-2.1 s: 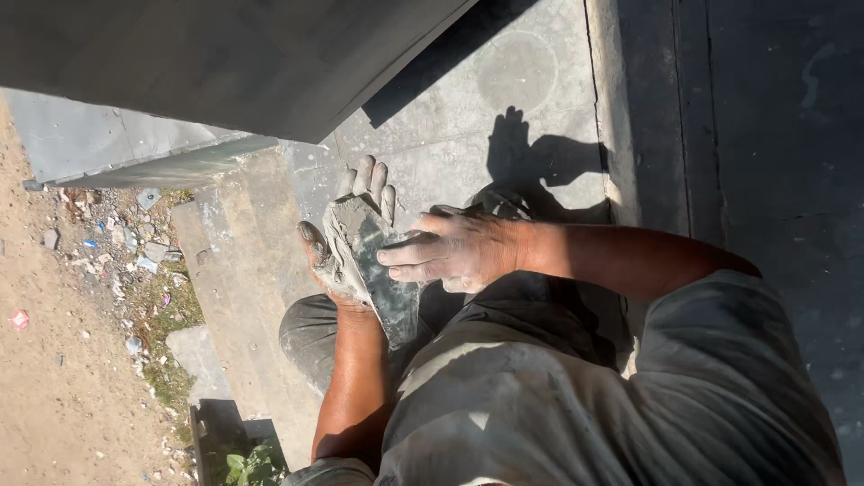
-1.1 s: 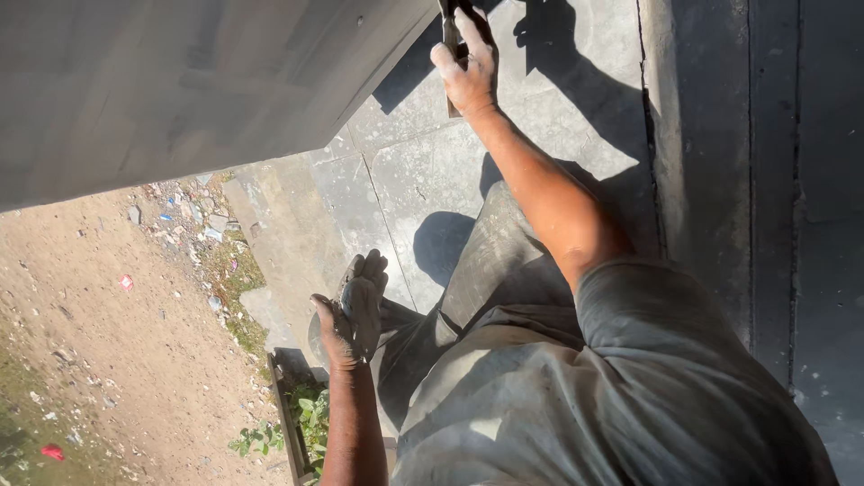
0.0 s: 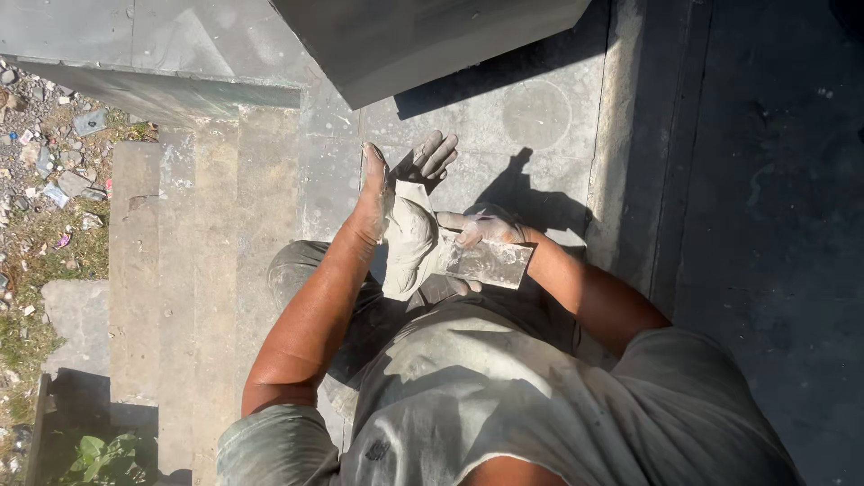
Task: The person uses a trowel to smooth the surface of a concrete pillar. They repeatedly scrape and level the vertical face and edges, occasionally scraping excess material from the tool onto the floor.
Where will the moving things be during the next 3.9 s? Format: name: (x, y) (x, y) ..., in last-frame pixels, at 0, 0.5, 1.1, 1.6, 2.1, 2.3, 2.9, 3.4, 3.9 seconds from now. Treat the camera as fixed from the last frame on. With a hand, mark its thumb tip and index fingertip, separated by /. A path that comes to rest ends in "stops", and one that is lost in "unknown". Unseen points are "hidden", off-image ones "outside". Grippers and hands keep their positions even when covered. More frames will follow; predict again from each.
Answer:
metal putty trowel: (429, 248) (367, 126) (423, 208) (537, 43) (474, 69) (296, 144) (411, 127) (581, 96) (547, 88)
left hand: (356, 153)/(430, 137) (279, 176)/(352, 133) (213, 131)/(285, 38) (324, 153)/(378, 140) (287, 217)/(343, 191) (254, 263)/(308, 227) (255, 277)/(302, 244) (344, 211)/(380, 205) (338, 218)/(377, 210)
right hand: (462, 247)/(417, 231) (449, 175)/(397, 137) (444, 226)/(434, 211) (528, 25)/(546, 16) (464, 59)/(484, 41) (299, 174)/(299, 136) (396, 115)/(390, 116) (567, 81)/(565, 79) (554, 61)/(545, 58)

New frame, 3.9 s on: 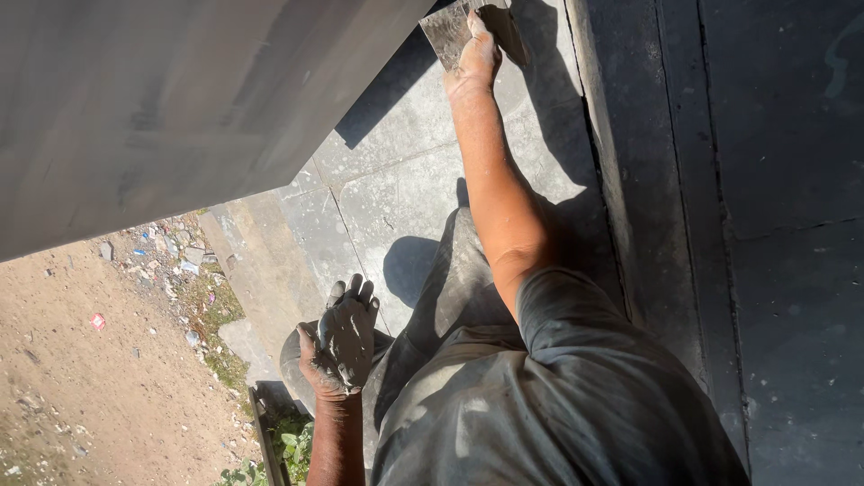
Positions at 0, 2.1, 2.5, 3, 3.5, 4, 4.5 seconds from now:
metal putty trowel: (486, 30) hidden (303, 205) (351, 314) (141, 122) (79, 221) (150, 148)
left hand: (293, 325)/(342, 279) (247, 354)/(272, 278) (238, 364)/(258, 291) (224, 239)/(260, 179) (269, 294)/(311, 238) (238, 290)/(276, 233) (237, 282)/(278, 223)

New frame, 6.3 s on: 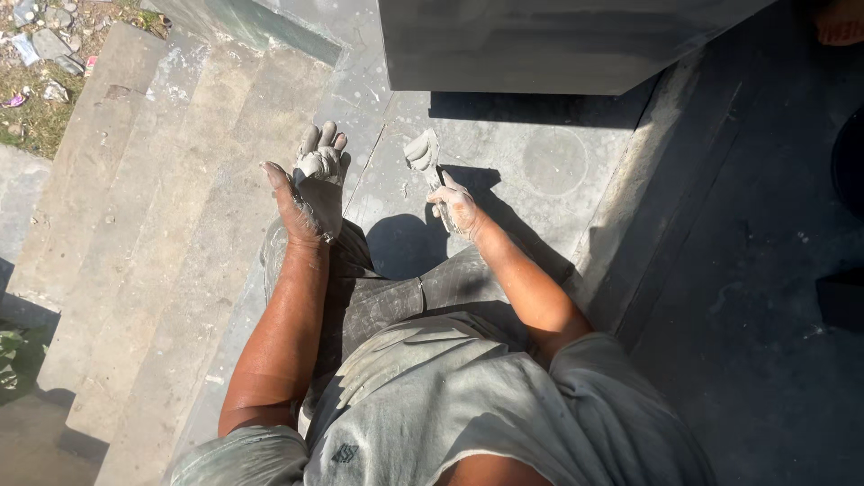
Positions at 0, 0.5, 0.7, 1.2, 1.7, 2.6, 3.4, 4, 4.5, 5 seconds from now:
metal putty trowel: (425, 158) (478, 239) (571, 141) (436, 213) (437, 224) (437, 247) (580, 35) (532, 105) (698, 39) (641, 30)
left hand: (262, 164)/(323, 128) (495, 117)/(518, 105) (417, 80)/(505, 62) (379, 131)/(456, 112) (310, 138)/(389, 109) (394, 87)/(440, 83) (360, 157)/(416, 170) (359, 154)/(412, 166) (391, 163)/(431, 180) (390, 161)/(431, 178)
right hand: (426, 187)/(414, 165) (523, 271)/(484, 238) (568, 212)/(578, 167) (487, 259)/(462, 231) (558, 27)/outside (484, 282)/(460, 247) (569, 51)/(583, 11) (521, 141)/(531, 106) (667, 46)/(664, 20) (609, 54)/(638, 12)

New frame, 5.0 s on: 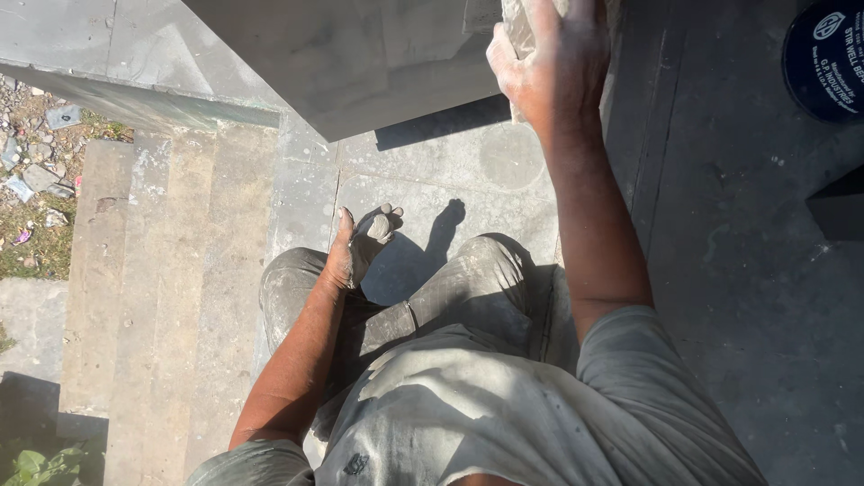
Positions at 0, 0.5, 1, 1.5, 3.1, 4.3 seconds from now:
metal putty trowel: (520, 24) (507, 94) (621, 16) outside outside outside
left hand: (340, 207)/(389, 208) (352, 206)/(395, 210) (356, 206)/(405, 209) (358, 206)/(407, 209) (391, 160)/(437, 172) (319, 165)/(379, 167)
right hand: (500, 53)/(509, 10) (513, 133)/(507, 97) (648, 23)/(631, 5) (560, 38)/outside outside outside

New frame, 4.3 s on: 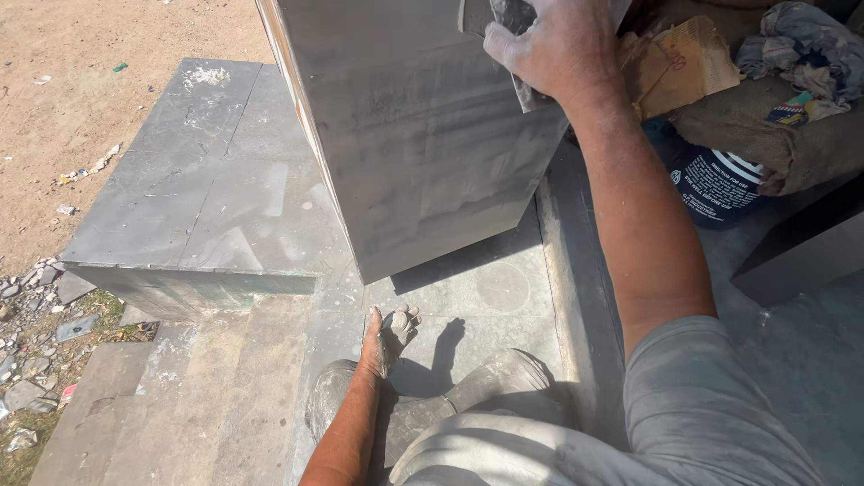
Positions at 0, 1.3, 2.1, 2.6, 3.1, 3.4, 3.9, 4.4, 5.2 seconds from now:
metal putty trowel: (513, 19) hidden (501, 177) (639, 13) outside (600, 83) (593, 47) outside (627, 327)
left hand: (371, 297)/(412, 298) (367, 297)/(413, 293) (394, 299)/(433, 303) (424, 303)/(457, 311) (434, 293)/(465, 306) (423, 282)/(459, 288) (438, 256)/(482, 257) (430, 278)/(472, 280) (435, 333)/(458, 329)

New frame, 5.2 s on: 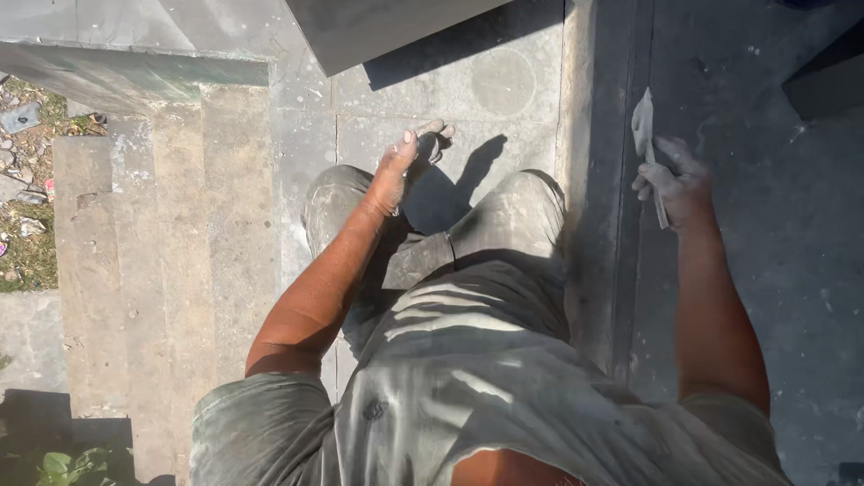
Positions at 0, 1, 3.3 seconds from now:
metal putty trowel: (645, 135) (484, 127) hidden
left hand: (412, 136)/(442, 130) outside outside
right hand: (635, 164)/(635, 137) (673, 148)/(468, 99) unknown

